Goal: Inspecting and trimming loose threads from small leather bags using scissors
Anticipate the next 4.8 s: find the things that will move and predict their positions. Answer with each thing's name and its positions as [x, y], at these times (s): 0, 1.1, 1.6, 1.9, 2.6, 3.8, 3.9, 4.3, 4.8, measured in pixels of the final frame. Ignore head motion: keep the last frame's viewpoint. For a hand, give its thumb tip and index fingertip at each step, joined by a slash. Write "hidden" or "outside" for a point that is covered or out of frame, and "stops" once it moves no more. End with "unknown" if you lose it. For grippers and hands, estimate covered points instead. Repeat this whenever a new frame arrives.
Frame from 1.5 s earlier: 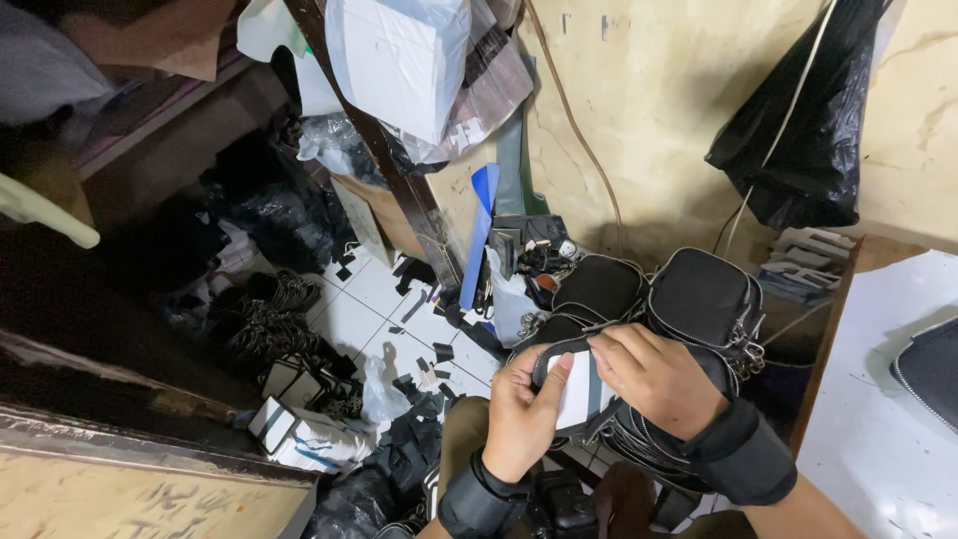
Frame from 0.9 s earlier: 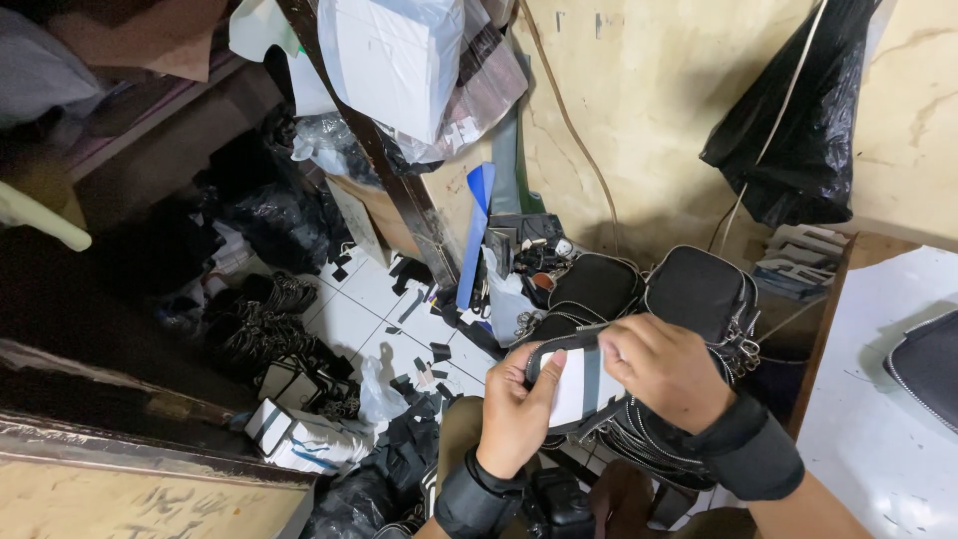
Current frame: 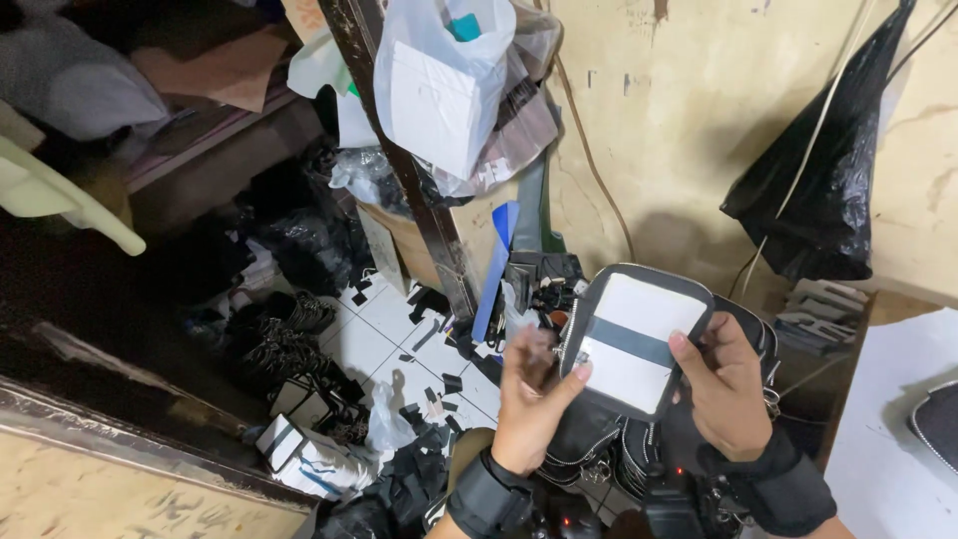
small black leather zip pouch with white backing: [633, 343] [615, 393] [607, 407] [605, 413] [604, 414] [599, 401] stops
left hand: [584, 377]/[543, 338] [593, 397]/[601, 385] [591, 398]/[599, 393] [594, 402]/[600, 397] [591, 404]/[599, 397] [590, 400]/[596, 390] [585, 394]/[588, 384] [588, 404]/[598, 385] [589, 403]/[597, 385]
right hand: [678, 342]/[684, 330] [615, 389]/[624, 359] [624, 383]/[628, 362] [620, 407]/[611, 379] [609, 406]/[602, 380] [613, 396]/[614, 386] [622, 396]/[627, 384] [601, 403]/[596, 377] [611, 395]/[608, 380]

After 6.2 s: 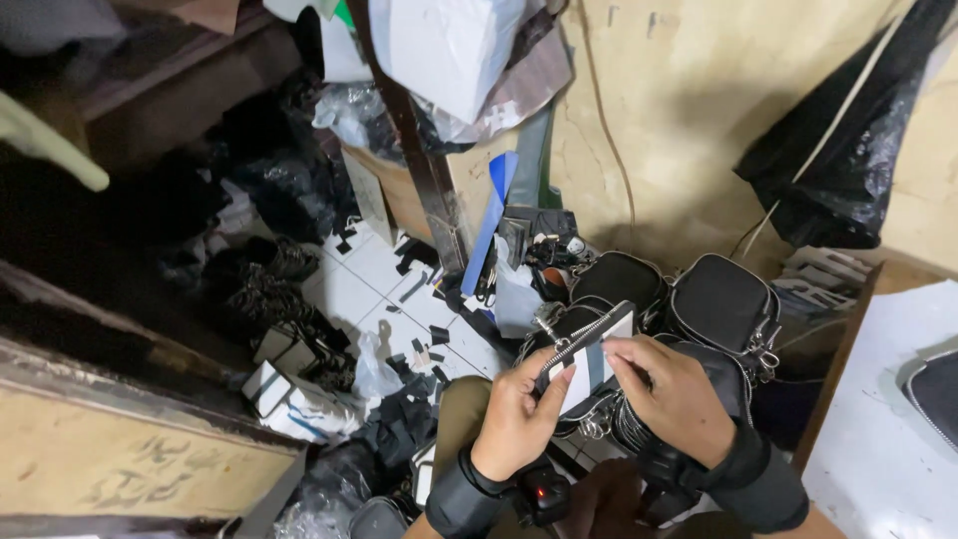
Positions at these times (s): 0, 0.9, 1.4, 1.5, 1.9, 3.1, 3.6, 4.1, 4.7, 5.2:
small black leather zip pouch with white backing: [587, 362] [568, 392] [567, 415] [568, 425] [561, 441] [544, 407] stops
left hand: [569, 377]/[575, 354] [529, 401]/[539, 383] [529, 423]/[539, 397] [529, 432]/[543, 408] [529, 440]/[535, 403] [534, 387]/[540, 372] [524, 373]/[523, 358] [530, 380]/[533, 365] stops
right hand: [616, 368]/[610, 351] [558, 423]/[546, 405] [594, 435]/[592, 407] [602, 431]/[611, 388] [575, 464]/[576, 445] [569, 380]/[569, 342] [563, 367]/[559, 363] [557, 371]/[554, 354] [567, 371]/[563, 355] [573, 372]/[580, 359]

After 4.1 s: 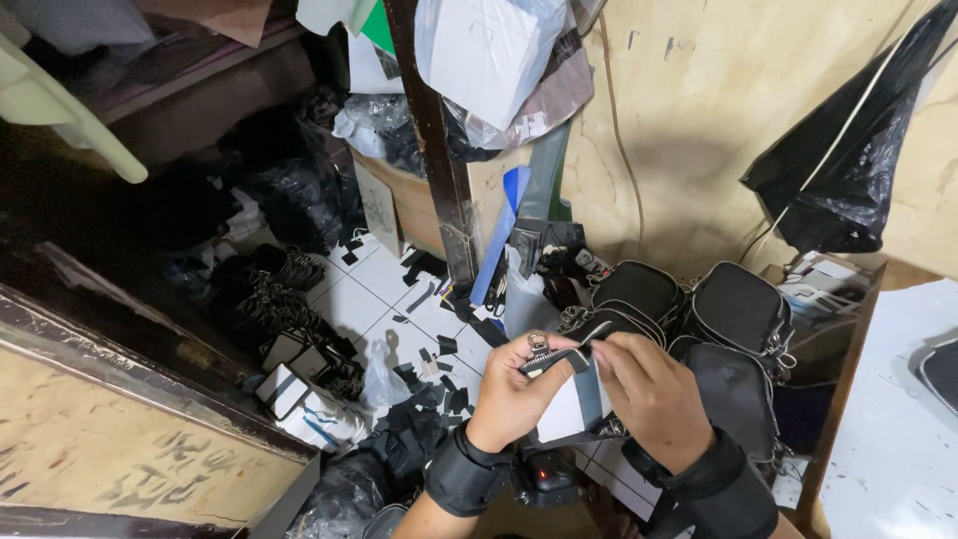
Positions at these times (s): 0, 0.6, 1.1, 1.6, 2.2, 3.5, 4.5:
small black leather zip pouch with white backing: [575, 389] [576, 391] [578, 391] [583, 391] [586, 384] [636, 348] [554, 288]
left hand: [573, 367]/[576, 352] [572, 364]/[574, 350] [571, 363]/[572, 349] [570, 362]/[572, 347] [567, 364]/[570, 349] [610, 381]/[612, 363] [548, 337]/[544, 312]
right hand: [600, 357]/[599, 340] [606, 360]/[605, 343] [612, 360]/[619, 348] [628, 361]/[633, 356] [631, 356]/[654, 311] outside [868, 465]/[869, 415]

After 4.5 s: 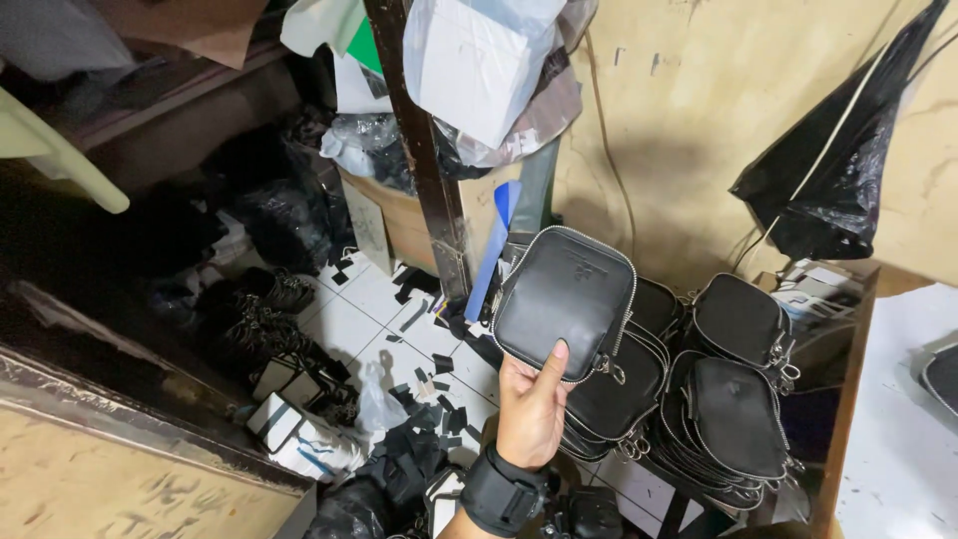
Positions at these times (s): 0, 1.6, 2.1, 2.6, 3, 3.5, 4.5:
small black leather zip pouch with white backing: [564, 302] [565, 307] [576, 308] [590, 323] [624, 323] [632, 299] [652, 301]
large scissors with reddish-brown handles: hidden [801, 407] outside outside outside stops
left hand: [560, 353]/[554, 326] [560, 343]/[552, 319] [573, 337]/[570, 320] [583, 355]/[579, 337] [613, 360]/[603, 337] [610, 358]/[592, 335] [597, 392]/[599, 372]
right hand: [881, 469]/[879, 418] [803, 448]/[801, 375] outside outside [696, 364]/[716, 326] [688, 295]/[694, 268] [670, 362]/[670, 348]

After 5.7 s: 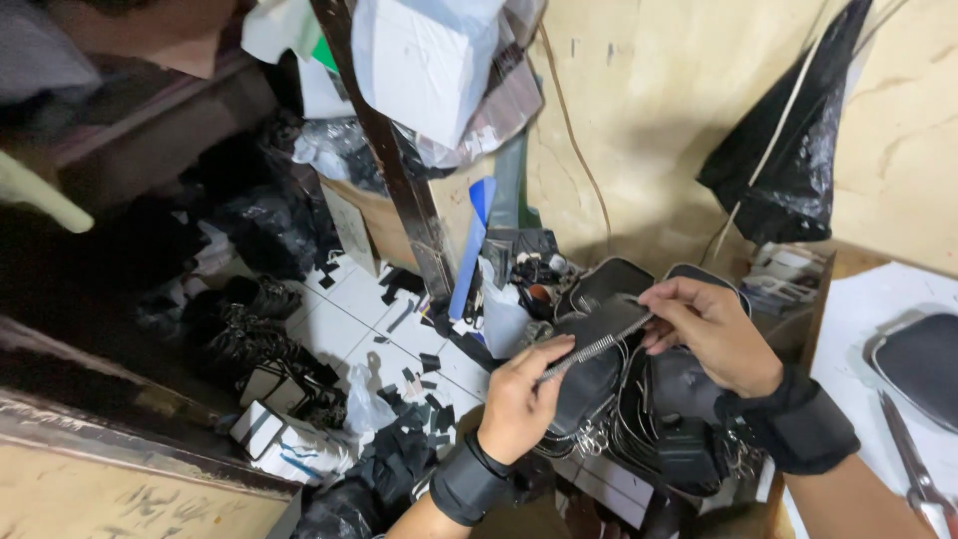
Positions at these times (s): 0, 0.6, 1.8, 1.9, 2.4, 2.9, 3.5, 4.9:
small black leather zip pouch with white backing: [599, 332] [594, 356] [602, 380] [603, 378] [602, 378] [596, 381] stops
left hand: [557, 378]/[570, 343] [562, 343]/[563, 335] [577, 352]/[579, 344] [575, 352]/[578, 344] [571, 352]/[574, 346] [574, 354]/[575, 349] [569, 354]/[573, 348] [579, 361]/[582, 356]
right hand: [656, 302]/[641, 307] [623, 334]/[623, 309] [634, 353]/[624, 330] [638, 341]/[635, 327] [635, 345]/[629, 319] [630, 351]/[628, 336] [633, 346]/[633, 327] [611, 359]/[608, 338]

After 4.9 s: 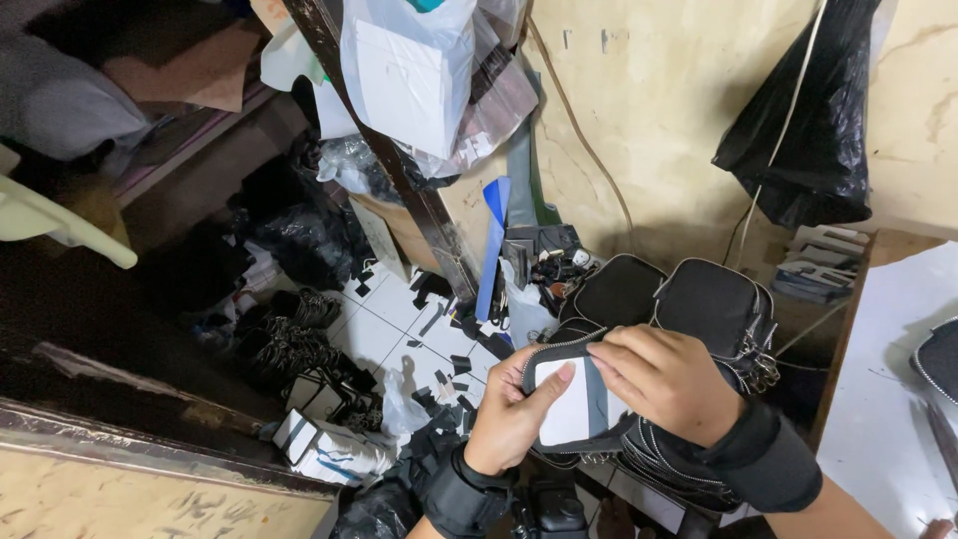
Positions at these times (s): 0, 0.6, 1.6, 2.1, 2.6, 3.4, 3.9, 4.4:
left hand: [568, 371]/[571, 366] [572, 370]/[575, 363] [576, 372]/[581, 364] [573, 369]/[576, 366] [571, 367]/[576, 363] [568, 366]/[571, 367] [561, 359]/[566, 356] [555, 355]/[563, 355]
right hand: [602, 368]/[596, 346] [598, 370]/[594, 356] [601, 372]/[591, 346] [600, 362]/[590, 342] [605, 359]/[599, 342] [603, 360]/[600, 348] [618, 352]/[611, 332] [613, 355]/[605, 332]

